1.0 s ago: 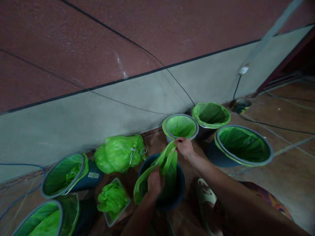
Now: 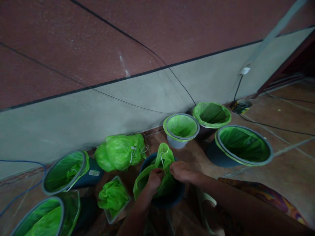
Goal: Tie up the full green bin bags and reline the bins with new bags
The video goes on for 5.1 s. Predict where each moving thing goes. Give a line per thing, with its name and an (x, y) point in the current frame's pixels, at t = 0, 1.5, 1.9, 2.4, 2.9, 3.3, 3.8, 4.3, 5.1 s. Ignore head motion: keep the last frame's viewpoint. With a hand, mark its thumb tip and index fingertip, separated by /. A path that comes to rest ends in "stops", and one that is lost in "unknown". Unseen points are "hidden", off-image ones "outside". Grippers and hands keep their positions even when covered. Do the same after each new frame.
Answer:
green bin bag with white drawstring: (161, 170) (165, 177) (167, 179) (167, 180) (167, 178) (167, 184) (167, 183) stops
left hand: (166, 175)/(166, 175) (148, 168)/(152, 166) (152, 169)/(156, 167) (157, 165)/(160, 161) (159, 167)/(156, 156) (169, 163)/(172, 163) (164, 161)/(167, 165) (165, 162)/(167, 168) (161, 165)/(166, 165)
right hand: (172, 172)/(173, 175) (165, 159)/(161, 154) (166, 164)/(165, 165) (163, 165)/(160, 158) (162, 152)/(161, 155) (171, 144)/(167, 144) (175, 142)/(167, 137) (166, 149)/(166, 142) (167, 157)/(163, 157)

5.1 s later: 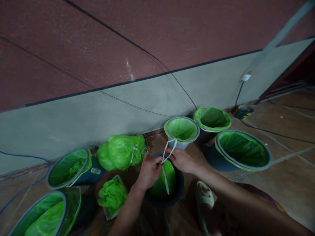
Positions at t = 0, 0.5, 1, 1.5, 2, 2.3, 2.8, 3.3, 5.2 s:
green bin bag with white drawstring: (164, 180) (163, 182) (161, 180) (162, 181) (164, 182) (162, 181) (163, 181) (165, 182) (165, 188)
left hand: (161, 164)/(166, 164) (159, 159)/(163, 156) (151, 157)/(154, 159) (163, 160)/(162, 162) (163, 158)/(162, 161) (160, 159)/(157, 160) (160, 160)/(163, 159) (162, 160)/(161, 156) (157, 167)/(162, 165)

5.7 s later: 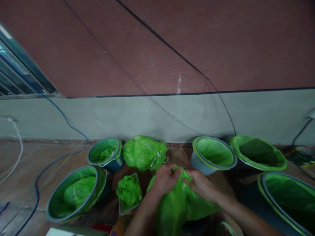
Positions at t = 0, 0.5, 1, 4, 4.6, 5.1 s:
green bin bag with white drawstring: (178, 200) (143, 137) (142, 142) stops
empty green bin bag: (129, 190) (129, 190) (129, 190) (152, 166) (225, 206) outside
left hand: (180, 169)/(178, 170) (151, 155)/(150, 148) (166, 167)/(167, 162) unknown
right hand: (181, 178)/(179, 181) (147, 143)/(149, 135) (163, 182)/(160, 180) (166, 155)/(168, 151) outside outside

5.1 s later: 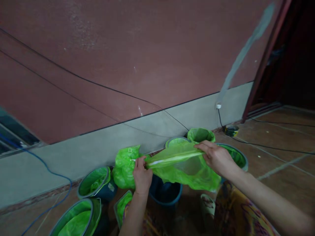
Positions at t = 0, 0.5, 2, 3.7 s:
empty green bin bag: (183, 167) (171, 162) (176, 173) (176, 187)
left hand: (145, 170)/(147, 159) (147, 167)/(146, 163) (157, 176)/(158, 166) unknown
right hand: (206, 154)/(194, 149) (199, 173)/(193, 158) (175, 163)/(171, 165) (181, 228)/(172, 229)

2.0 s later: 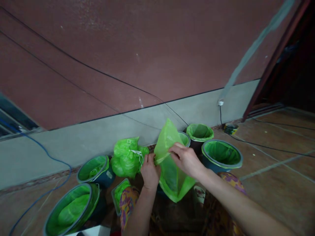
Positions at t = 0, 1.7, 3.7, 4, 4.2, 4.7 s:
empty green bin bag: (172, 164) (172, 177) (119, 228) (126, 228) (127, 226) (130, 200)
right hand: (172, 154)/(168, 156) (173, 213)/(165, 213) (141, 199)/(142, 192) (145, 190)/(146, 186) (146, 190)/(144, 187) (164, 161)/(158, 150)

